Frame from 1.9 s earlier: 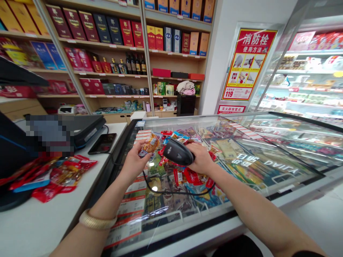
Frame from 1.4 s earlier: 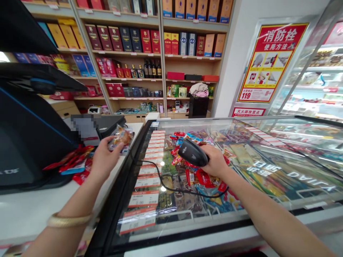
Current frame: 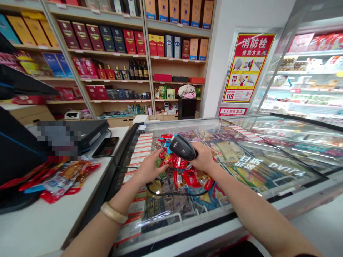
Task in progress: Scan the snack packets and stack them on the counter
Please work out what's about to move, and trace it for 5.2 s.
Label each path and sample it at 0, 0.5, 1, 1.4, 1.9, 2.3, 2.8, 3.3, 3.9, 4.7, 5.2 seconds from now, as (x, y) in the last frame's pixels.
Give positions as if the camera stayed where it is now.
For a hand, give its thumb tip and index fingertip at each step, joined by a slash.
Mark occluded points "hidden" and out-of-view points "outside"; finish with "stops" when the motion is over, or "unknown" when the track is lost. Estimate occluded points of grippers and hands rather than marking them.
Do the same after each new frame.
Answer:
black barcode scanner: (183, 148) (182, 149) (181, 151) (178, 156) (177, 157) (177, 157) (179, 156) (181, 155) (183, 149) (184, 148) (179, 155)
red snack packet: (164, 160) (164, 163) (148, 150) (151, 151) (143, 148) (143, 149) (140, 147) hidden hidden hidden hidden
blue-edged snack packet: hidden (162, 152) (162, 152) (162, 152) (162, 152) (162, 152) (162, 152) (162, 152) (162, 152) (159, 151) (139, 157)
left hand: (167, 164)/(164, 149) (166, 173)/(168, 155) (156, 150)/(154, 150) (157, 155)/(155, 151) (151, 149)/(145, 149) (151, 149)/(145, 149) (144, 147)/(140, 147) unknown
right hand: (187, 155)/(185, 148) (186, 157)/(184, 150) (186, 158)/(183, 152) (184, 162)/(180, 155) (184, 163)/(181, 156) (184, 163)/(181, 156) (184, 162)/(181, 156) (186, 160)/(182, 155) (188, 156)/(185, 149) (188, 155)/(185, 147) (185, 161)/(181, 155)

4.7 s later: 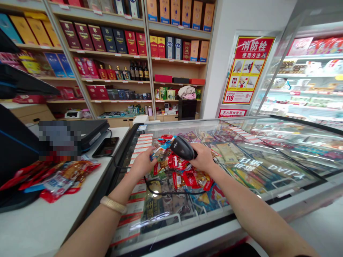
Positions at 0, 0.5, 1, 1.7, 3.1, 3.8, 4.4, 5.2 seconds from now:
black barcode scanner: (183, 148) (179, 156) (175, 168) (173, 173) (184, 150) (185, 147) (184, 150) (178, 159)
blue-edged snack packet: (159, 152) (139, 157) (138, 161) (138, 167) (56, 164) (59, 169) stops
red snack packet: (162, 166) (162, 166) (162, 166) (162, 166) (162, 166) (164, 163) (148, 156) (143, 156)
left hand: (155, 158)/(156, 149) (137, 150)/(134, 154) unknown
right hand: (188, 156)/(185, 148) (184, 162)/(181, 155) (184, 171)/(176, 165) (183, 175)/(176, 170) (188, 156)/(186, 150) (188, 155)/(186, 147) (187, 157)/(185, 150) (183, 164)/(180, 157)

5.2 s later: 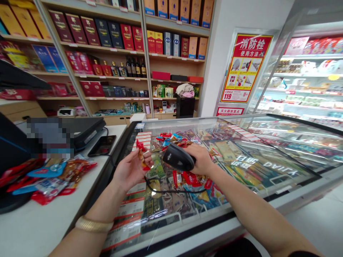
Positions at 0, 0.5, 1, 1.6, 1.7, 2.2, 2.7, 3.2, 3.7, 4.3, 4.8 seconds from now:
black barcode scanner: (178, 158) (176, 160) (175, 160) (175, 159) (177, 158) (179, 155) (181, 150) (182, 147) (183, 147) (179, 157) (176, 164)
red snack packet: (143, 155) (138, 149) (143, 150) (143, 150) (143, 151) (90, 173) (97, 168) (92, 173) stops
red snack packet: hidden hidden hidden hidden hidden hidden hidden hidden (168, 153) (141, 164) (141, 166)
left hand: (141, 151)/(143, 151) (137, 149)/(136, 143) (142, 153)/(140, 147) (142, 153)/(139, 149) (141, 151)/(138, 148) (95, 172)/(92, 164) (100, 168)/(98, 170) (152, 166)/(151, 156) (166, 159)/(162, 157) (150, 153)/(151, 150) (151, 160)/(157, 157)
right hand: (184, 163)/(180, 155) (182, 165)/(178, 158) (181, 167)/(177, 159) (181, 166)/(179, 160) (182, 165)/(179, 159) (183, 161)/(180, 155) (186, 157)/(182, 150) (185, 155)/(183, 147) (186, 155)/(184, 146) (184, 161)/(181, 155) (184, 166)/(178, 160)

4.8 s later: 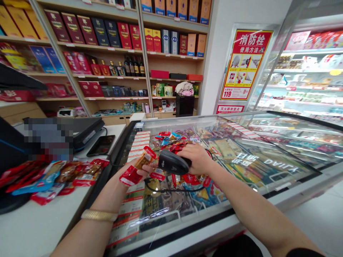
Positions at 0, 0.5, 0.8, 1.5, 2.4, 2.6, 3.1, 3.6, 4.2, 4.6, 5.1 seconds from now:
black barcode scanner: (174, 163) (175, 162) (177, 158) (178, 158) (180, 148) (180, 149) (176, 156) (174, 159) (174, 158) (182, 150) (190, 144)
red snack packet: (139, 166) (138, 165) (114, 159) (56, 158) (38, 170) (38, 170) (38, 170) (38, 170) (38, 170) (38, 170) hidden
red snack packet: (158, 173) (158, 173) (158, 173) (158, 173) (160, 169) (153, 168) (139, 152) (141, 151) (141, 151) (107, 151) (48, 161)
left hand: (149, 159)/(156, 156) (151, 159)/(154, 157) (115, 150)/(116, 147) (57, 152)/(51, 152) (162, 167)/(157, 157) (160, 166)/(156, 165) (143, 154)/(139, 148) (142, 154)/(140, 148) (142, 154)/(139, 148) (107, 148)/(102, 145) (43, 148)/(27, 157)
right hand: (182, 165)/(176, 159) (182, 164)/(177, 159) (183, 162)/(178, 157) (183, 161)/(179, 156) (184, 155)/(181, 147) (185, 155)/(181, 148) (181, 162)/(178, 155) (179, 166)/(176, 159) (180, 165)/(177, 158) (187, 156)/(183, 150) (194, 150)/(191, 144)

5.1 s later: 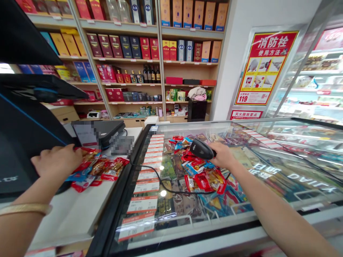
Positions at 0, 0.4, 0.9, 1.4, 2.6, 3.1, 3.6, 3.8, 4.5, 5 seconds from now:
black barcode scanner: (203, 149) (205, 144) (202, 146) (200, 150) (192, 161) (197, 156) (201, 150) (204, 145) (202, 145) (197, 153)
red snack packet: (87, 155) (77, 161) (77, 161) (77, 161) (77, 161) hidden hidden hidden hidden hidden
red snack packet: hidden hidden (184, 153) (160, 153) (161, 151) (82, 149) (86, 159) stops
red snack packet: hidden hidden hidden hidden hidden hidden hidden hidden (177, 155) (154, 151)
left hand: (83, 144)/(72, 151) (152, 150)/(152, 145) (179, 155)/(182, 156) (151, 149)/(148, 150) (152, 151)/(149, 152) (77, 131)/(76, 137) (95, 134)/(85, 138) (122, 137)/(121, 135) (175, 156)/(174, 158) (141, 151)/(142, 149)
right hand: (207, 155)/(203, 149) (209, 152)/(207, 146) (205, 154)/(204, 147) (203, 157)/(201, 151) (198, 167)/(193, 160) (202, 162)/(198, 156) (205, 156)/(203, 150) (207, 153)/(206, 147) (206, 154)/(204, 146) (202, 159)/(199, 153)

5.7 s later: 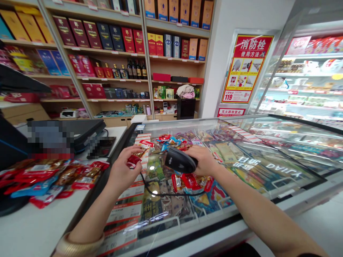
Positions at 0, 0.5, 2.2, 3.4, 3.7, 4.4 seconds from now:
black barcode scanner: (181, 161) (179, 161) (190, 144) (185, 150) (181, 154) (182, 153)
red snack packet: (139, 153) (148, 155) hidden (47, 168) stops
blue-edged snack packet: hidden hidden (175, 152) (149, 138) (154, 138) (156, 139)
left hand: (143, 164)/(142, 153) (140, 166)/(148, 149) unknown
right hand: (187, 165)/(180, 158) (187, 166)/(181, 159) (194, 152)/(192, 146) (189, 159)/(187, 152) (186, 162)/(182, 153) (186, 161)/(183, 153)

